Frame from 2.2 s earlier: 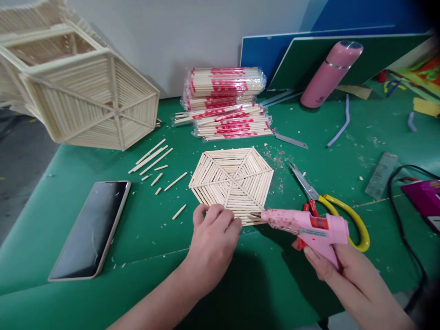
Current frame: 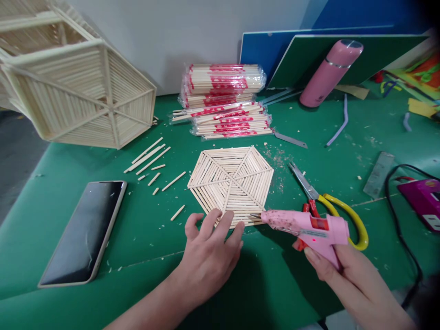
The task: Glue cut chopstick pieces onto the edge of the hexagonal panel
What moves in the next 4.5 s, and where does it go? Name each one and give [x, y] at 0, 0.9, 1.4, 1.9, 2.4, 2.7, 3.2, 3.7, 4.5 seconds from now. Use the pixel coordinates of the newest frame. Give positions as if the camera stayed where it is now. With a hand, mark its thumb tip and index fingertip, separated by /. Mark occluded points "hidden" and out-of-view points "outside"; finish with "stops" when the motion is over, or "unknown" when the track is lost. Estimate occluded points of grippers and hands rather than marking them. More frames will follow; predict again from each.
pink hot glue gun: [313, 230] [320, 229] [318, 225] [292, 233] [288, 240] [291, 238] hidden hidden [331, 178]
left hand: [239, 239]/[244, 226] [217, 226]/[220, 218] [219, 230]/[221, 225] [219, 231]/[221, 230] [217, 229]/[222, 231] [217, 231]/[222, 231] [218, 229]/[221, 229] [221, 231]/[226, 227] [214, 234]/[219, 222]
right hand: [309, 256]/[299, 243] [315, 254]/[305, 242] [314, 245]/[306, 245] [295, 261]/[284, 247] [294, 269]/[279, 235] [295, 268]/[283, 239] unknown

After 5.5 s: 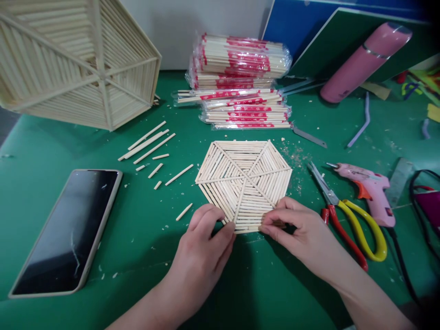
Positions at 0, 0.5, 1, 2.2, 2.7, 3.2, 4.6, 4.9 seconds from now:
short cut chopstick piece: hidden [274, 224] hidden [255, 229] [254, 229] hidden [242, 233] [242, 239]
right hand: [266, 226]/[265, 234] [271, 226]/[269, 226] [269, 233]/[265, 236] [270, 233]/[273, 242] [270, 228]/[276, 239] [267, 227]/[274, 238] [249, 237]/[246, 238] [246, 242]/[240, 240]

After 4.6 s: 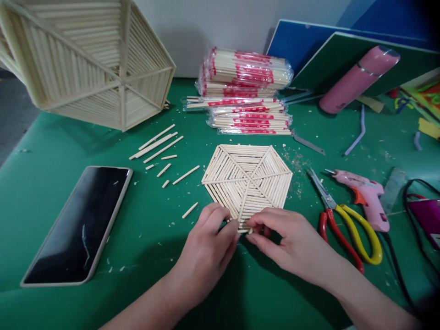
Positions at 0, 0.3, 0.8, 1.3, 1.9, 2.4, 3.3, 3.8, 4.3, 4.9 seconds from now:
short cut chopstick piece: [245, 231] [245, 237] [261, 225] [253, 226] [248, 226] [248, 226] [249, 226] [249, 225] [250, 226] [253, 225]
right hand: [252, 235]/[249, 236] [249, 240]/[243, 238] [271, 228]/[261, 228] [264, 229]/[261, 238] [264, 227]/[259, 237] [263, 225]/[259, 235] [264, 226]/[257, 233] [264, 227]/[255, 232] [265, 229]/[255, 229] [272, 223]/[265, 225]

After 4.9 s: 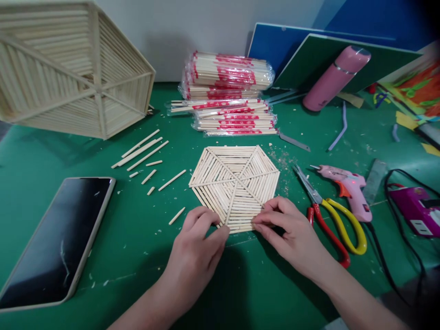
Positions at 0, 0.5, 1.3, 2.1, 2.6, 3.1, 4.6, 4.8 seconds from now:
short cut chopstick piece: [241, 226] [241, 226] [248, 227] [257, 240] [263, 261] [270, 281] [241, 255] [222, 260]
short cut chopstick piece: [154, 163] [154, 163] [154, 163] [154, 163] [154, 163] [154, 163] [170, 203] [175, 225]
left hand: [221, 234]/[231, 238] [221, 233]/[232, 233] [242, 236]/[247, 230] [255, 247]/[262, 247] [259, 264]/[262, 284] [271, 290]/[269, 303] [169, 201]/[169, 210] [181, 228]/[178, 235]
right hand: [259, 224]/[253, 226] [262, 223]/[254, 222] [258, 232]/[250, 230] [276, 243]/[264, 240] [277, 259]/[268, 259] [283, 275]/[278, 280] [251, 258]/[245, 259] [236, 269]/[226, 269]

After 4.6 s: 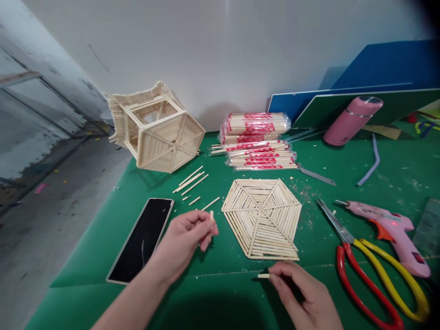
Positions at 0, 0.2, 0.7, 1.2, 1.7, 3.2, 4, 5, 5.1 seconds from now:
short cut chopstick piece: [265, 276] [249, 277] [252, 270] [255, 261] [258, 253] hidden hidden hidden hidden
short cut chopstick piece: [212, 221] [216, 237] [231, 250] [265, 260] hidden [273, 273] [269, 252] [263, 253] [262, 253]
left hand: [214, 218]/[212, 226] [222, 238]/[219, 243] [235, 252]/[234, 259] [273, 266]/[268, 293] [248, 248]/[250, 275] [269, 275]/[268, 294] [258, 259]/[262, 260] stops
right hand: [274, 280]/[269, 280] [260, 288]/[252, 286] [250, 275]/[236, 263] [269, 257]/[266, 266] [285, 250]/[286, 263] [279, 270]/[282, 281] [286, 258]/[277, 252] [294, 257]/[291, 260] [287, 255]/[286, 260]

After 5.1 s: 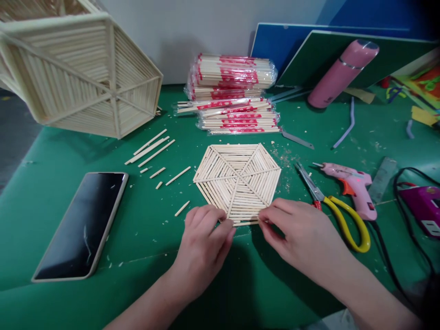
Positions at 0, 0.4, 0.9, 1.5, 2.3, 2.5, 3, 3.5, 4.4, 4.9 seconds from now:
short cut chopstick piece: hidden hidden hidden hidden hidden hidden hidden [228, 221] [216, 230] [209, 235]
short cut chopstick piece: [238, 223] [236, 224] [246, 222] [249, 218] [250, 219] [250, 219] [250, 219] [248, 219] [249, 237] [258, 266]
left hand: [230, 229]/[236, 228] [230, 228]/[236, 227] [230, 227]/[238, 223] [231, 227]/[240, 222] [238, 229]/[246, 223] [238, 230]/[247, 222] [236, 228]/[246, 221] [235, 226]/[242, 218] [242, 239]/[245, 236] [249, 273]/[255, 265]
right hand: [264, 221]/[262, 226] [241, 225]/[238, 220] [258, 225]/[253, 224] [262, 222]/[255, 220] [261, 224]/[254, 226] [261, 224]/[255, 226] [260, 224]/[254, 225] [260, 224]/[253, 222] [262, 236]/[255, 233] [332, 216]/[334, 208]

